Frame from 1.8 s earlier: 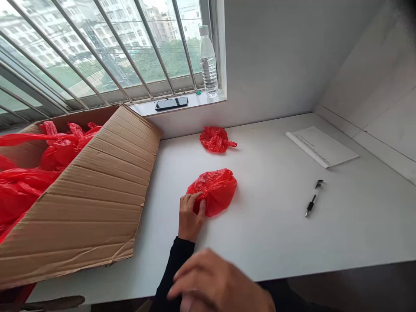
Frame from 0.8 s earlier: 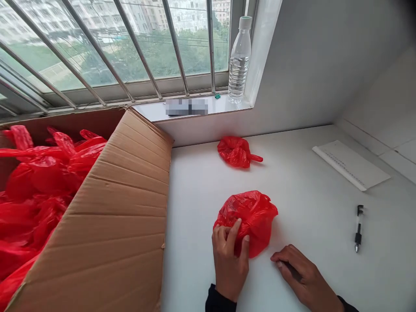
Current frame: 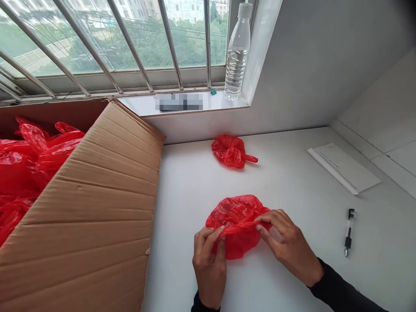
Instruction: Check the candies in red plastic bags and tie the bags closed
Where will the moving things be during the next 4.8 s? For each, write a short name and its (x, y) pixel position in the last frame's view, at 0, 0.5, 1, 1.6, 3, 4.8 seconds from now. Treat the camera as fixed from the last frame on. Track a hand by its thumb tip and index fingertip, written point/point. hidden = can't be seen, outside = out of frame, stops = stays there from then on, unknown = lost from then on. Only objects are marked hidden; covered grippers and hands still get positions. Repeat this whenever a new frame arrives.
red plastic bag of candies: (238, 225) (246, 223) (245, 222) (246, 218) (243, 224) (236, 225)
left hand: (219, 238)/(224, 229) (233, 232)/(237, 227) (229, 234)/(219, 224) (213, 242)/(207, 232) (219, 228)/(216, 227) unknown
right hand: (260, 226)/(256, 225) (266, 221)/(264, 223) (269, 219)/(265, 215) (290, 220)/(289, 227) unknown

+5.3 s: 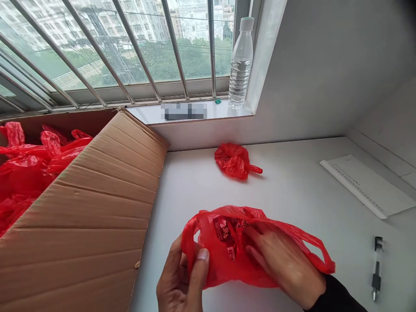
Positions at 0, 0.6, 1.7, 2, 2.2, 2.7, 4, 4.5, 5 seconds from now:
red plastic bag of candies: (235, 245) (235, 246) (238, 256) (240, 252) (241, 251) (244, 258) (232, 308) (277, 311) (244, 299)
left hand: (205, 245)/(197, 230) (208, 248)/(198, 236) (203, 271)/(194, 256) (210, 268)/(204, 253) (214, 266)/(208, 252) (207, 283)/(202, 276) outside/(271, 309) (230, 275)/(246, 308) outside/(305, 310)
right hand: (256, 244)/(243, 240) (241, 233)/(230, 230) (264, 272)/(249, 274) (264, 248)/(253, 248) (258, 239)/(247, 235) (310, 282)/(282, 253) outside/(276, 310) (329, 303)/(331, 297) outside/(299, 308)

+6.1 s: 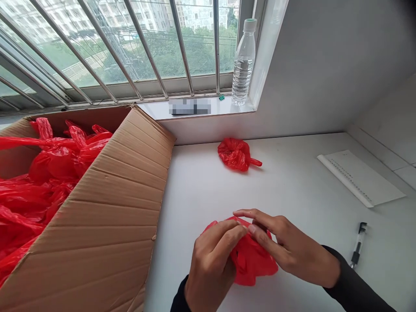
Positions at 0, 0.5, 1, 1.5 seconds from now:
red plastic bag of candies: (246, 251) (244, 251) (244, 250) (238, 245)
left hand: (236, 238)/(253, 235) (230, 234)/(239, 229) (236, 244)/(245, 223) (205, 257)/(212, 236)
right hand: (250, 228)/(233, 222) (248, 225)/(246, 232) (251, 221)/(249, 230) (267, 208)/(266, 214)

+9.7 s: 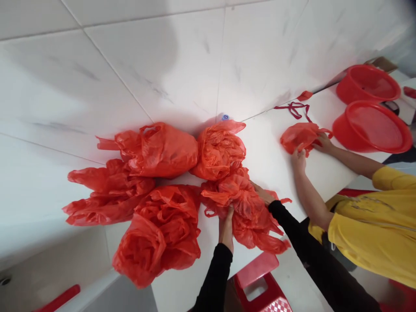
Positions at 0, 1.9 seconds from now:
bunch of red plastic bags: (246, 211) (242, 202)
left hand: (230, 204)/(225, 199) (227, 201)/(218, 190)

